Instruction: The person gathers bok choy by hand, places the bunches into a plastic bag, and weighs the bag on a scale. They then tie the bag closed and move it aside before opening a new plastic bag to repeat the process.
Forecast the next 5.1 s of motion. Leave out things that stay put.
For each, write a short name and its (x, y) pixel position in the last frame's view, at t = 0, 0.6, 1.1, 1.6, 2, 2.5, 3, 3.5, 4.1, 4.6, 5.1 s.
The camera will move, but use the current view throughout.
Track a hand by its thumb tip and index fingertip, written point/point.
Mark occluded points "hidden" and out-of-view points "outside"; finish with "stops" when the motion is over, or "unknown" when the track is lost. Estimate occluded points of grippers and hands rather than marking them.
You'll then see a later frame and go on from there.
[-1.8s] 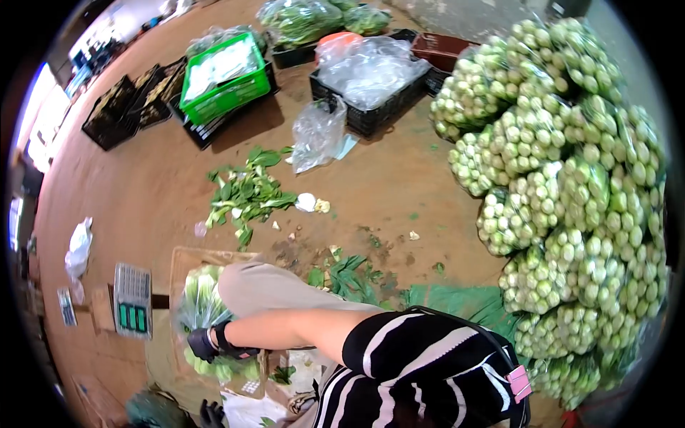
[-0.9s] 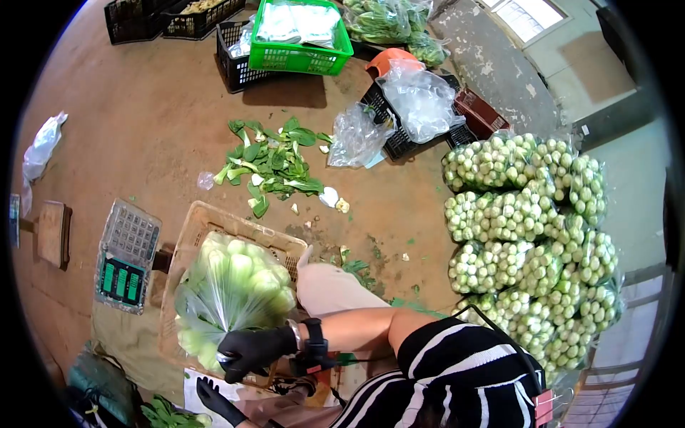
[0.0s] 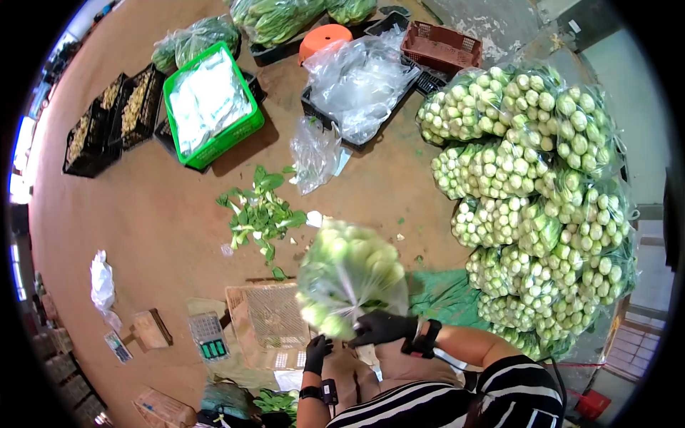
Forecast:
clear bag filled with bok choy: (351, 280) (405, 191) (400, 176) (402, 168) (402, 168) (402, 135) (393, 123) (387, 127) (387, 132) (393, 133) (387, 135)
black crate of clear plastic bags: (360, 90) (360, 90) (357, 94) (343, 89) (344, 82) stops
left hand: (322, 333)/(326, 332) (304, 217)/(306, 221) (350, 121)/(355, 129) (298, 107)/(297, 107) (308, 158)/(310, 162) (369, 137)/(365, 142) (369, 116)/(370, 123) (369, 119)/(362, 121) (358, 123)/(361, 130) (377, 124)/(371, 130) (279, 217)/(279, 223)
right hand: (353, 343)/(365, 333) (404, 207)/(405, 212) (395, 198)/(398, 208) (400, 206)/(401, 210) (416, 179)/(413, 186) (412, 115)/(419, 120) (392, 115)/(394, 121) (390, 113)/(389, 116) (399, 118)/(396, 122) (406, 119)/(403, 124) (452, 200)/(449, 193)

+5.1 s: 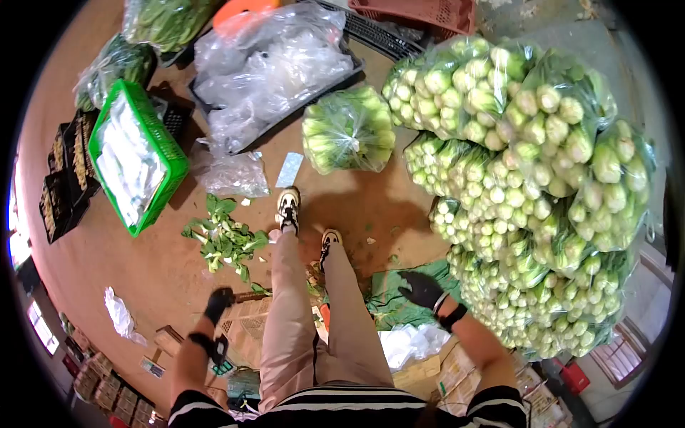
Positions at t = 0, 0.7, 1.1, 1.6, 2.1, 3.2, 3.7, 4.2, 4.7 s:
large empty clear plastic bag: hidden hidden hidden hidden hidden (384, 350) (387, 356) (393, 383) (396, 380)
left hand: (230, 286)/(232, 291) (293, 396)/(293, 386) (298, 404)/(300, 402) outside outside (380, 347)/(384, 341) (397, 348)/(400, 346) (400, 387)/(407, 392) (410, 377)/(406, 377)
right hand: (399, 287)/(399, 271) (349, 353)/(358, 341) (282, 384)/(289, 375) (290, 389)/(293, 382) (291, 392)/(294, 389) (335, 393)/(336, 392) (332, 397)/(332, 395) (388, 394)/(388, 398) (391, 385)/(388, 383)

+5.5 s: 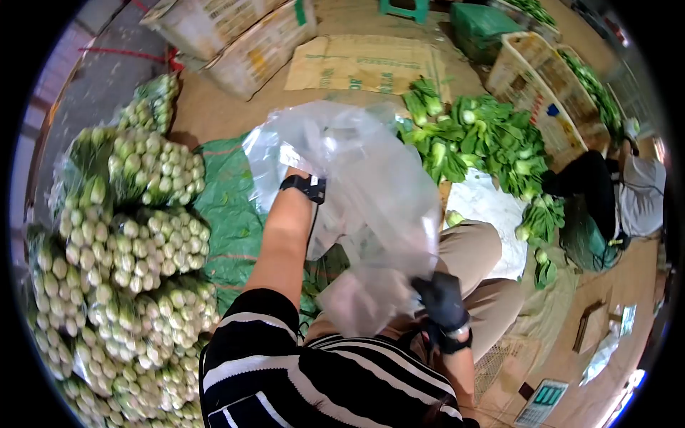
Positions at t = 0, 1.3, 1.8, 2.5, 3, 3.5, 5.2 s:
large empty clear plastic bag: (369, 203) (504, 336) (506, 352) (511, 319) (493, 322) (505, 319) (515, 320)
left hand: (321, 137)/(311, 141) (300, 168)/(292, 168) (535, 342)/(541, 313) (491, 279)/(495, 251) (468, 295)/(475, 270) (498, 284)/(505, 265) (521, 309)/(528, 288)
right hand: (415, 283)/(418, 284) (518, 364)/(529, 350) (542, 365)/(565, 336) (513, 387)/(523, 359) (533, 368)/(533, 351) (516, 372)/(519, 364) (528, 344)/(532, 336)

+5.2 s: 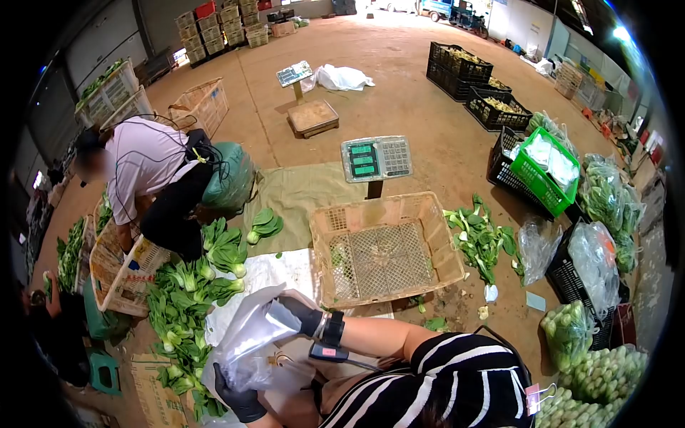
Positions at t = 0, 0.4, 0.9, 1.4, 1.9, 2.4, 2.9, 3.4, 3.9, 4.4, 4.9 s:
large empty clear plastic bag: (252, 342) (224, 316) (217, 332) (224, 307) (222, 326) (257, 330) (213, 256) (339, 268) (434, 235) (383, 266) (388, 275)
left hand: (226, 368)/(217, 353) (162, 362)/(167, 358) (138, 355)/(128, 345) (202, 355)/(187, 346) (193, 335)/(178, 332) (202, 349)/(187, 343) (113, 295)/(111, 289) (245, 261)/(245, 258) (370, 218)/(374, 215) (337, 225)/(334, 187) (362, 274)/(358, 271)
right hand: (267, 314)/(261, 309) (279, 263)/(280, 267) (283, 293)/(263, 251) (240, 286)/(232, 276) (233, 297)/(225, 292) (279, 261)/(269, 250) (265, 203)/(269, 170) (435, 203)/(434, 193) (405, 252)/(404, 250) (403, 246)/(402, 239) (402, 252)/(400, 245)

